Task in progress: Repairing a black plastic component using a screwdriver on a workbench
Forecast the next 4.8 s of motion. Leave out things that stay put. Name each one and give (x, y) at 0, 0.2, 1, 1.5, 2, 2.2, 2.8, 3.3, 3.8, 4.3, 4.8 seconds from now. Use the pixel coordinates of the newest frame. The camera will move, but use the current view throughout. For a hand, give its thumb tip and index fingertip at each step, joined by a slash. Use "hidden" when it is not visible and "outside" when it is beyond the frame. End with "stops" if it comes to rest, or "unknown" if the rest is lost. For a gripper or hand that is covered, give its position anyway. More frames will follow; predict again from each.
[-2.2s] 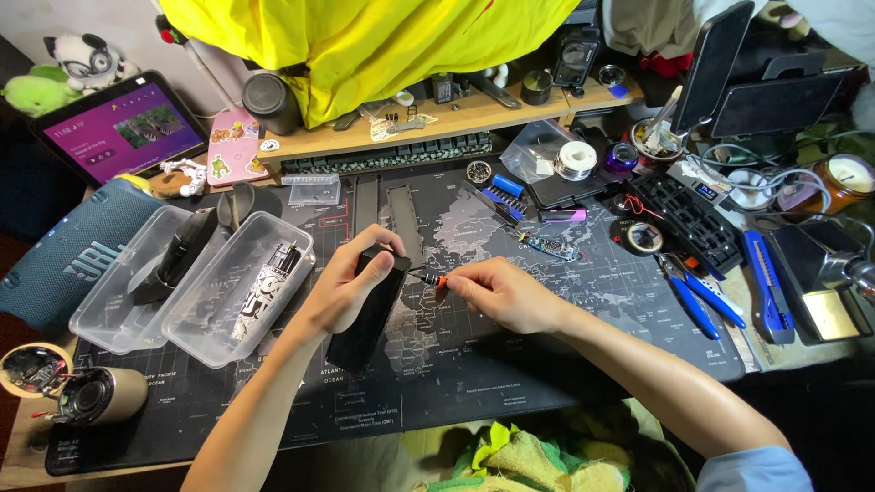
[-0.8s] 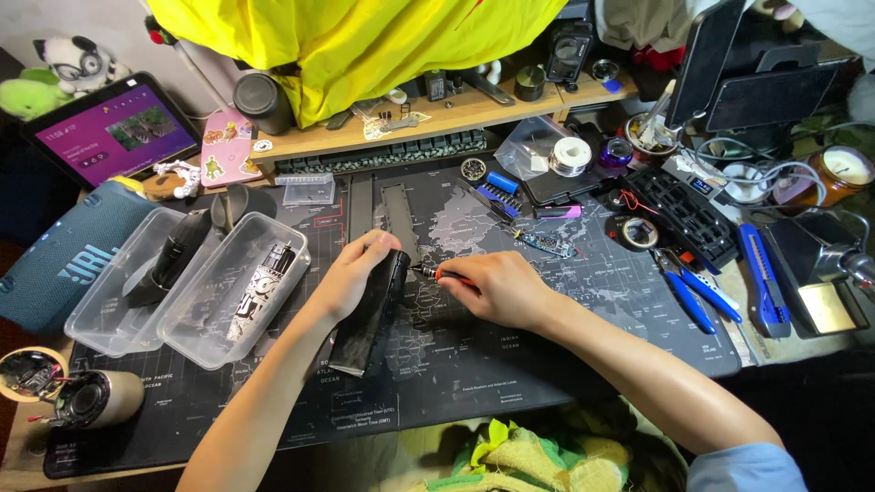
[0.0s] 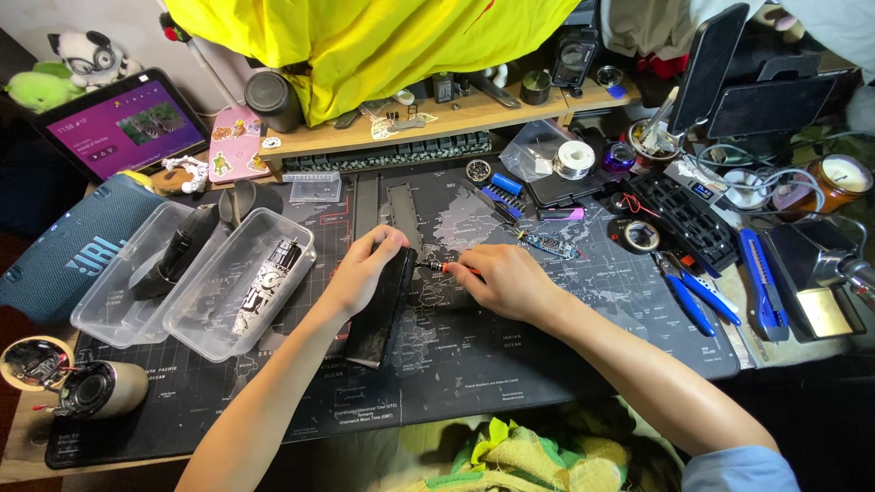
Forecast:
right hand: (453, 268)/(463, 273) (450, 275)/(460, 271) (450, 264)/(464, 277) (453, 262)/(465, 277) (449, 272)/(459, 270) (447, 277)/(458, 267) (447, 279)/(458, 264) (447, 268)/(453, 266) (445, 268)/(451, 265) stops

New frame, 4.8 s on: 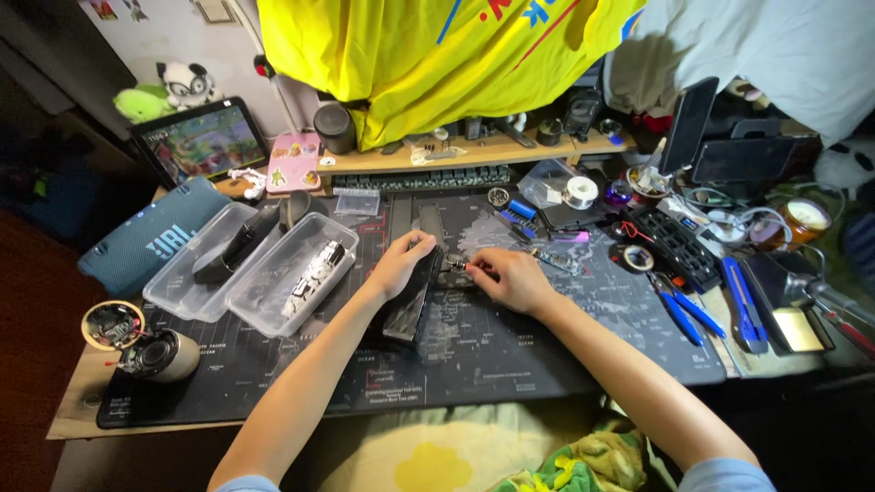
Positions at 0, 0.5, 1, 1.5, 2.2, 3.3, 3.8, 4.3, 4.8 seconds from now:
long black plastic housing: (410, 291) (411, 288) (415, 288) (416, 288) (428, 287) (336, 232) (337, 232) (407, 265) (418, 271)
orange and black screwdriver: (476, 268) (472, 258) (474, 260) (477, 261) (485, 239) (437, 225) (449, 203) (459, 237) (459, 243)
left hand: (434, 239)/(435, 249) (431, 238)/(432, 243) (432, 248)/(439, 241) (432, 242)/(440, 244) (442, 236)/(452, 242) (290, 178)/(314, 178) (287, 184)/(308, 178) (376, 210)/(398, 211) (389, 220)/(408, 213)
right hand: (469, 271)/(471, 265) (468, 264)/(470, 265) (468, 273)/(473, 260) (473, 271)/(474, 258) (471, 258)/(460, 253) (426, 249)/(431, 247) (436, 223)/(431, 219) (448, 258)/(436, 253) (447, 265)/(439, 261)

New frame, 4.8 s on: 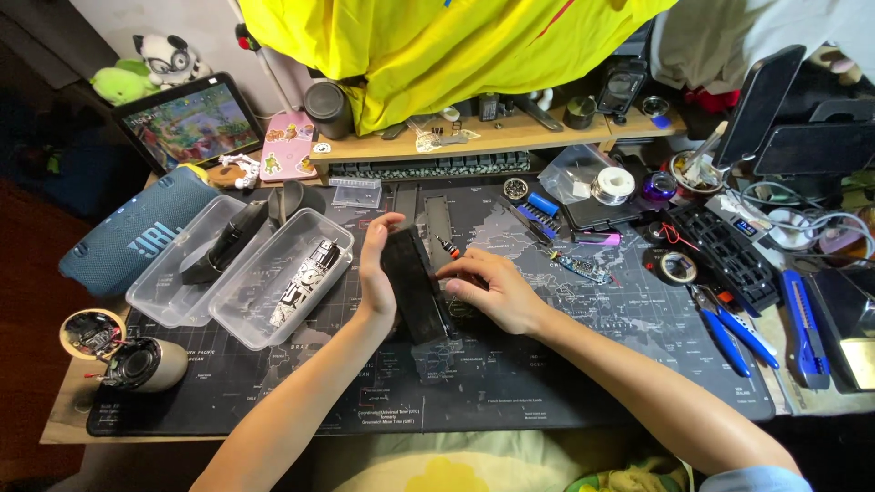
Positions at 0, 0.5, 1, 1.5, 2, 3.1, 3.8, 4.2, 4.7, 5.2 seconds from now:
long black plastic housing: (416, 286) (440, 293) (459, 311) (461, 303) (461, 297) (479, 284) (481, 285) (481, 285) (477, 288) (487, 297)
orange and black screwdriver: (461, 260) (480, 271) (504, 231) (504, 238) (513, 244) stops
left hand: (383, 229)/(405, 218) (422, 260)/(443, 225) (474, 300)/(464, 248) (448, 282)/(457, 244) (444, 258)/(439, 239) (455, 268)/(443, 239) (453, 261)/(440, 245) (454, 261)/(442, 246) (449, 266)/(443, 235) (459, 283)/(452, 228)
right hand: (447, 283)/(439, 276) (461, 290)/(462, 282) (485, 246)/(477, 249) (504, 255)/(494, 250) (456, 281)/(454, 253) (472, 244)/(460, 271) (473, 244)/(455, 278) (471, 243)/(458, 277) (465, 248)/(462, 261) (469, 263)/(457, 281)

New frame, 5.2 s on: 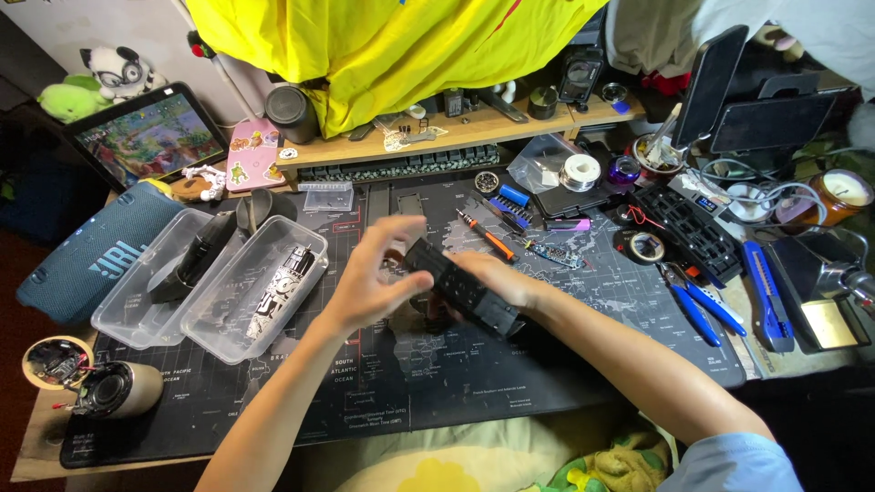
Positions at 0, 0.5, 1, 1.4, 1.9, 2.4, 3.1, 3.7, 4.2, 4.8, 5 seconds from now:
long black plastic housing: (463, 288) (473, 302) (480, 301) (473, 290) (466, 285) stops
orange and black screwdriver: (487, 236) (483, 235) (491, 198) (480, 234) (469, 240) (465, 252) (458, 258) (455, 262) (444, 261) (451, 263) (451, 261)
left hand: (433, 277)/(423, 222) (448, 301)/(445, 272) (461, 317)/(457, 287) (456, 306)/(454, 276) (454, 303)/(447, 272) (454, 303)/(449, 272) (455, 304)/(446, 274) (457, 305)/(445, 274) (455, 304)/(435, 285) (461, 304)/(440, 279) (461, 304)/(443, 276)
right hand: (443, 257)/(433, 275) (471, 231)/(477, 225) (480, 203)/(506, 153) (477, 224)/(473, 179) (469, 224)/(458, 189) (454, 250)/(454, 209) (449, 259)/(446, 231) (451, 251)/(436, 241) (410, 224)/(438, 273) (426, 239)/(452, 286) (425, 237)/(450, 283)

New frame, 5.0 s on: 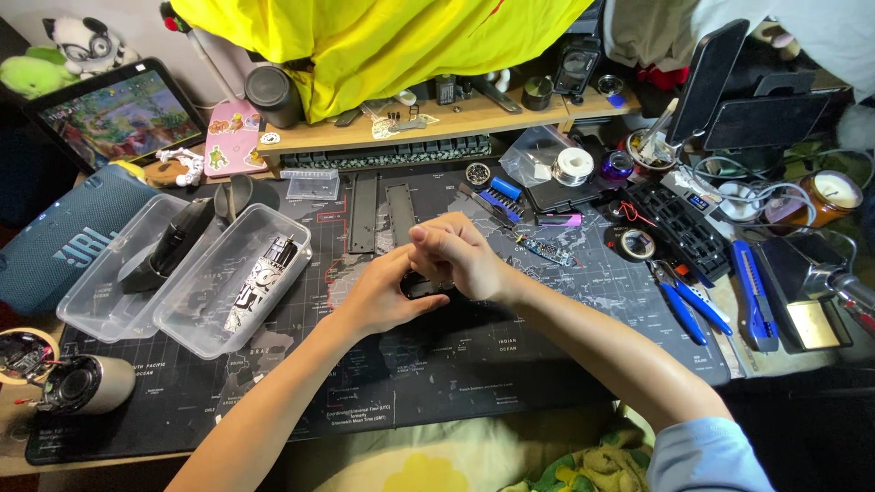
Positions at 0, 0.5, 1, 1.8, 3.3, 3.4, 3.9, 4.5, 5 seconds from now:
right hand: (413, 231)/(439, 279) (429, 229)/(426, 231) (427, 251)/(420, 226) (427, 253)/(420, 228) (434, 259)/(420, 229) (432, 255)/(419, 229) (438, 257)/(419, 235) (436, 255)/(413, 230) (430, 257)/(415, 230)

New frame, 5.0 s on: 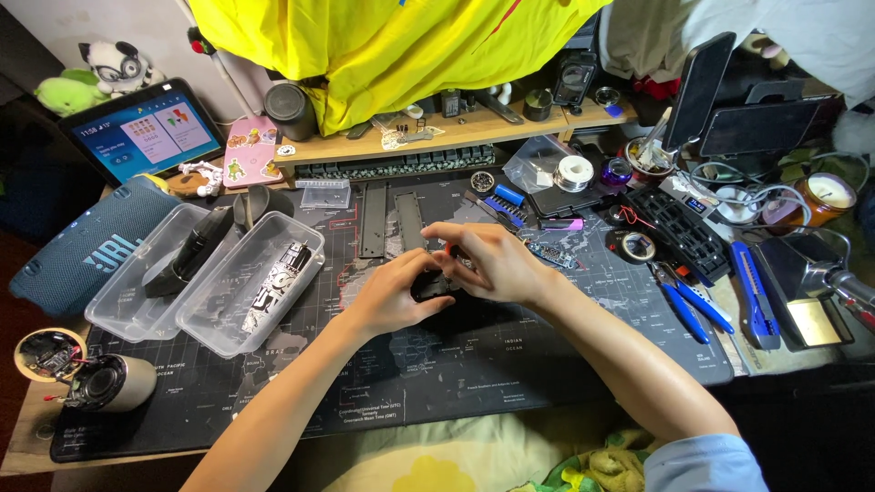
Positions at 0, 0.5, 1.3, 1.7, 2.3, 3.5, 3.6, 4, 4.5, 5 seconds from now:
right hand: (439, 255)/(424, 230) (448, 256)/(426, 231) (439, 260)/(429, 224) (446, 254)/(429, 223) (453, 253)/(430, 227) (457, 250)/(439, 227) (457, 247)/(437, 233) (452, 250)/(432, 226) stops

